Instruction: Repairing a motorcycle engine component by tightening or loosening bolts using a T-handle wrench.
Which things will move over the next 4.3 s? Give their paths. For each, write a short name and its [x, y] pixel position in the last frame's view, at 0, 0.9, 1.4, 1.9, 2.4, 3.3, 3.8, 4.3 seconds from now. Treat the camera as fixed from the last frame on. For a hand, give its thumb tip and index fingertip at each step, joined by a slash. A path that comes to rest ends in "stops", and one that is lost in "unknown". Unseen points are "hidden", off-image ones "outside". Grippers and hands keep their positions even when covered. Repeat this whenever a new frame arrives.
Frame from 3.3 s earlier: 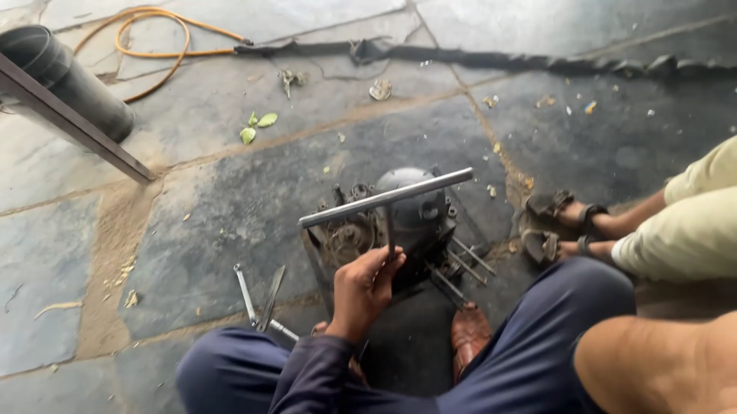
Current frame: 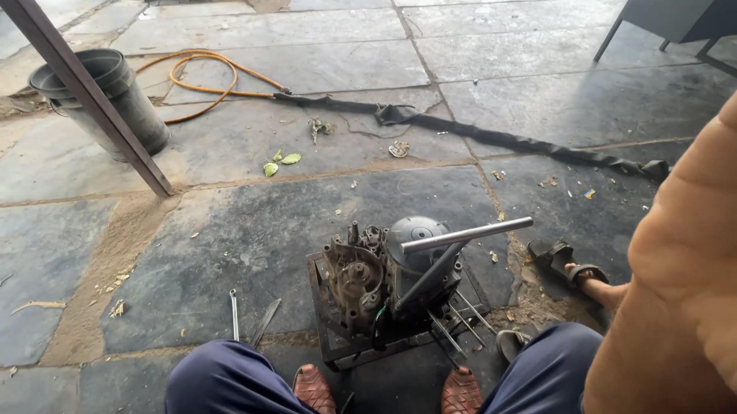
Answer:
steel T-handle wrench: [438, 267] [438, 267] [438, 267] [456, 294] [444, 282] [406, 266] [425, 262] [422, 268]
left hand: [204, 187]/[174, 155] [135, 334]/[104, 297] [248, 405]/[209, 363] [403, 333]/[385, 297] [412, 319]/[406, 309] [408, 320]/[403, 305] [405, 321]/[399, 310] [402, 323]/[395, 313]

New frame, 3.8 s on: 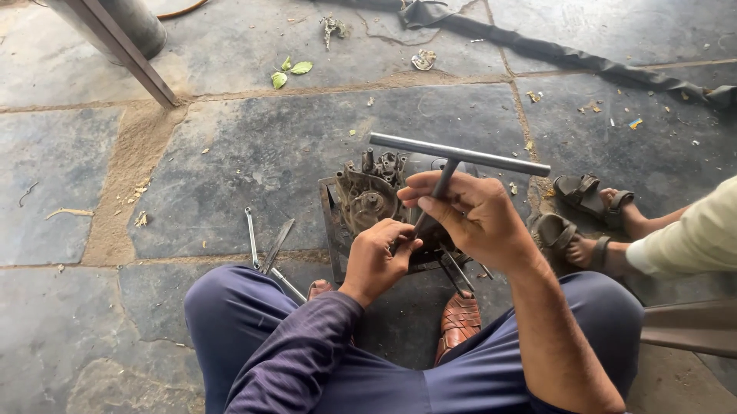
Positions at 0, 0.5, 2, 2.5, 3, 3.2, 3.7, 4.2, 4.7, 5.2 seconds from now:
steel T-handle wrench: [443, 184] [439, 191] [445, 174] [447, 180] [449, 177] [449, 180] [445, 170] [445, 184] [458, 189] [442, 179]
right hand: [422, 201]/[413, 183] [425, 194]/[418, 181] [430, 189]/[432, 174] [427, 194]/[435, 181] [430, 189]/[435, 176] [429, 181]/[436, 163] [433, 186]/[433, 164] [429, 196]/[429, 181] [420, 197]/[439, 174] [427, 197]/[435, 183]

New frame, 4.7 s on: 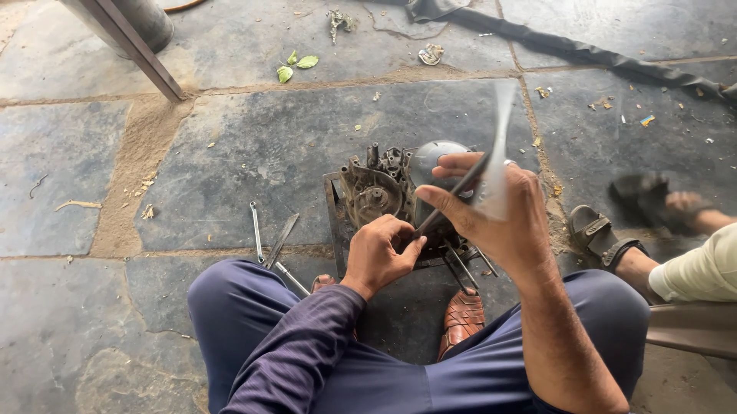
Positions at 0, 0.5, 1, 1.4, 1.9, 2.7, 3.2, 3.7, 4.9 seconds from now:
steel T-handle wrench: [465, 182] [449, 171] [464, 175] [474, 193] [466, 162] [473, 166] [435, 159] [445, 181] [454, 177]
left hand: [422, 241]/[413, 236] [423, 241]/[413, 237] [422, 241]/[413, 237] [423, 241]/[413, 236] [422, 241]/[412, 237] [423, 241]/[413, 236] [426, 238]/[414, 231] [433, 213]/[441, 194] [435, 216]/[429, 199]
right hand: [425, 191]/[445, 166] [432, 190]/[441, 175] [435, 186]/[443, 173] [419, 187]/[452, 142] [445, 181]/[450, 145] [435, 172]/[440, 166] [436, 180]/[442, 159] [438, 198]/[423, 164] [428, 193]/[443, 173]

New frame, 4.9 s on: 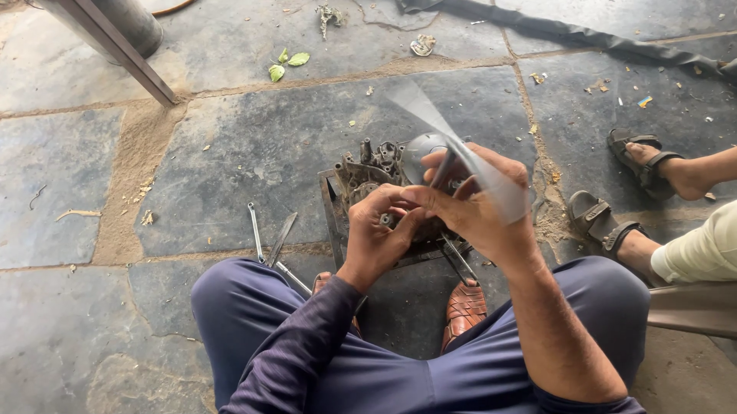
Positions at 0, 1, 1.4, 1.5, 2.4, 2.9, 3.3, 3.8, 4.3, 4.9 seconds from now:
steel T-handle wrench: [443, 170] [437, 161] [443, 164] [432, 155] [469, 159] [497, 152] [510, 153] [519, 152] [528, 147] [489, 157]
left hand: [426, 210]/[420, 193] [418, 204]/[419, 179] [424, 216]/[423, 196] [419, 210]/[423, 188] [409, 231]/[407, 211] [413, 231]/[408, 227] [427, 215]/[424, 205] [435, 221]/[431, 213] [409, 199]/[406, 192] [400, 193]/[398, 186]
right hand: [416, 188]/[430, 166] [422, 182]/[423, 157] [409, 188]/[422, 166] [410, 190]/[421, 164] [455, 160]/[462, 153] [466, 156]/[475, 145] [480, 156]/[493, 148] [486, 159]/[500, 142] [493, 152]/[504, 139] [461, 160]/[466, 147]

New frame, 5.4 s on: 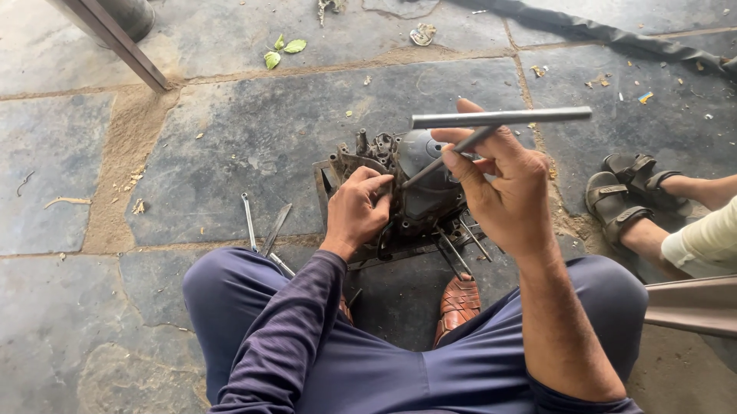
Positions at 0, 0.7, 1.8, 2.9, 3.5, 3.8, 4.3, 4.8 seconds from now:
steel T-handle wrench: [463, 145] [436, 131] [409, 109] [433, 132] [434, 116] [448, 128] [420, 113] [421, 106]
left hand: [391, 195]/[392, 177] [385, 198]/[393, 181] [425, 156]/[410, 106] [420, 165]/[417, 146] [426, 165]/[419, 153] [428, 171]/[421, 157] [421, 155]/[413, 146] [424, 158]/[419, 130]
right hand: [446, 151]/[451, 117] [428, 137]/[442, 81] [410, 131]/[412, 91] [404, 130]/[421, 116] [412, 127]/[423, 98] [500, 91]/[452, 101] [429, 113]/[411, 115] [412, 125]/[416, 107]

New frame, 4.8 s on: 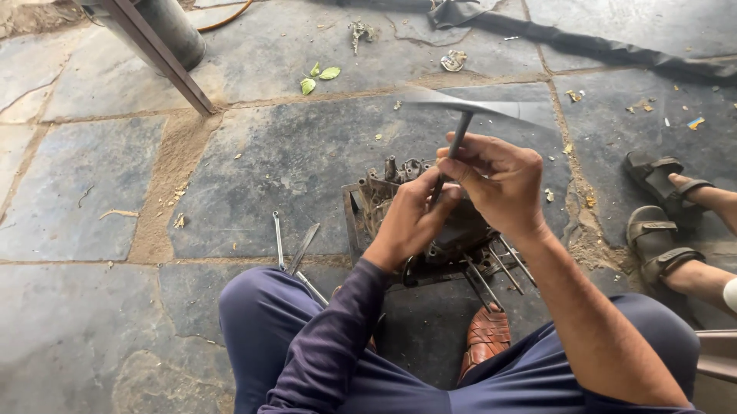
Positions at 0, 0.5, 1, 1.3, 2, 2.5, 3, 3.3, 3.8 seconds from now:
steel T-handle wrench: [456, 140] [463, 143] [455, 154] [466, 141] [456, 155] [466, 156] [466, 153] [459, 148] [442, 146]
left hand: [457, 191]/[453, 163] [459, 192]/[442, 169] [456, 191]/[443, 177] [456, 191]/[455, 169] [452, 194]/[437, 184] [454, 196]/[455, 183] [458, 194]/[453, 176] [458, 194]/[453, 168] [454, 190]/[448, 154]
right hand: [446, 159]/[451, 142] [447, 163]/[453, 142] [443, 167]/[447, 145] [451, 161]/[449, 123] [436, 177]/[439, 158] [440, 173]/[444, 141] [445, 170]/[449, 135] [457, 162]/[454, 137] [457, 158]/[457, 142]

